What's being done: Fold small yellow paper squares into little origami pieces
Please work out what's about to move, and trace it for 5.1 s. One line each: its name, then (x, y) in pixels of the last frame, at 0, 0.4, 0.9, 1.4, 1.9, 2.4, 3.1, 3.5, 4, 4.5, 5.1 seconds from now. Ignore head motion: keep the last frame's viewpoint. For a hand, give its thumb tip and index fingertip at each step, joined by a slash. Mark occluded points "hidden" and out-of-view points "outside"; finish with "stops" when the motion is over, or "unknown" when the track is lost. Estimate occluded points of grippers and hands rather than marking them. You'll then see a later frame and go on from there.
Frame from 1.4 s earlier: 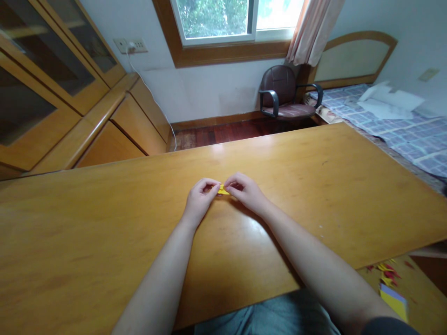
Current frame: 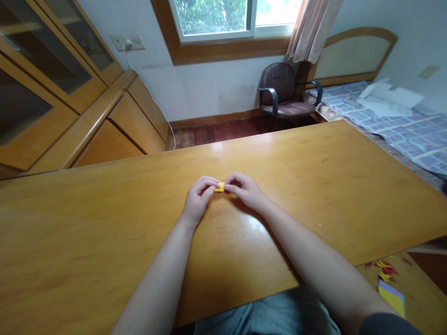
left hand: (216, 187)/(220, 189) (222, 190)/(219, 190) (222, 188)/(218, 184) (222, 189)/(222, 183) (223, 189)/(224, 186) (222, 188)/(221, 184) (214, 182)/(214, 183) (216, 186)/(215, 184) (213, 186)/(213, 185) (215, 186)/(214, 178) (221, 188)/(216, 175)
right hand: (225, 187)/(227, 188) (225, 185)/(228, 185) (224, 186)/(226, 179) (225, 182)/(227, 181) (226, 180)/(228, 180) (225, 184)/(228, 182) (226, 182)/(226, 177) (223, 186)/(222, 183) (223, 187)/(218, 185) (226, 183)/(223, 179) (224, 185)/(223, 180)

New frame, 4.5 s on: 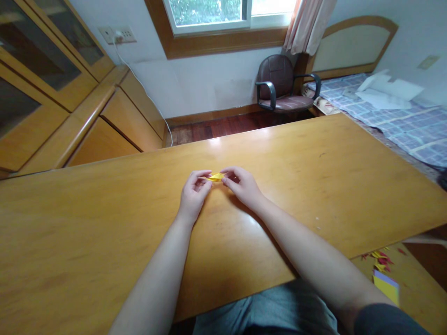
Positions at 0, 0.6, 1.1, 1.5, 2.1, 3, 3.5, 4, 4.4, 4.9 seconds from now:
right hand: (224, 179)/(220, 175) (222, 181)/(220, 176) (221, 182)/(222, 176) (222, 182)/(222, 175) (223, 180)/(222, 174) (221, 184)/(218, 176) (217, 186)/(216, 180) stops

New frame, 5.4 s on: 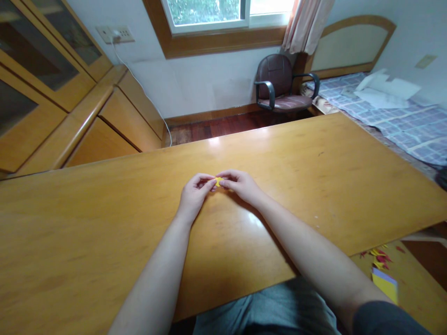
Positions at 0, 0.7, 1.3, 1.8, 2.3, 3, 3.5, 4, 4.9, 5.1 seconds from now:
left hand: (217, 181)/(213, 180) (215, 180)/(212, 182) (215, 179)/(213, 179) (217, 180)/(216, 184) (216, 180)/(215, 182) (211, 177)/(210, 181) (217, 179)/(217, 186) (219, 181)/(220, 188) (211, 177)/(211, 179) (210, 176)/(211, 177)
right hand: (220, 183)/(216, 179) (218, 185)/(215, 179) (217, 182)/(218, 181) (218, 180)/(220, 178) (217, 183)/(221, 180) (219, 183)/(220, 177) (221, 181)/(219, 175) (224, 176)/(225, 168) (221, 176)/(224, 179) (221, 176)/(224, 180)

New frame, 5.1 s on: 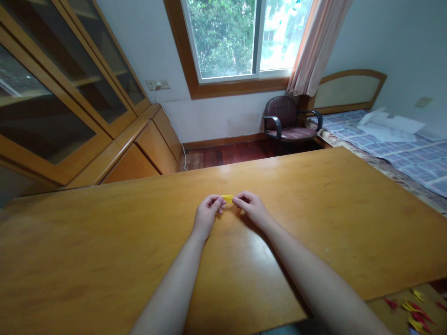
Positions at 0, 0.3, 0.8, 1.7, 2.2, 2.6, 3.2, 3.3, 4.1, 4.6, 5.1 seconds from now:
left hand: (222, 199)/(222, 200) (227, 202)/(225, 205) (221, 199)/(224, 205) (224, 201)/(223, 208) (218, 198)/(221, 207) (216, 197)/(220, 205) (217, 197)/(221, 206) (218, 197)/(220, 206) (223, 203)/(222, 195) (225, 205)/(222, 202) (231, 210)/(229, 201)
right hand: (233, 200)/(235, 203) (230, 204)/(232, 207) (230, 205)/(232, 209) (229, 207)/(231, 210) (229, 207)/(231, 210) (229, 206)/(230, 210) (229, 207)/(229, 210) (229, 207)/(229, 210) (235, 201)/(236, 208) (234, 205)/(237, 211) (235, 207)/(239, 214)

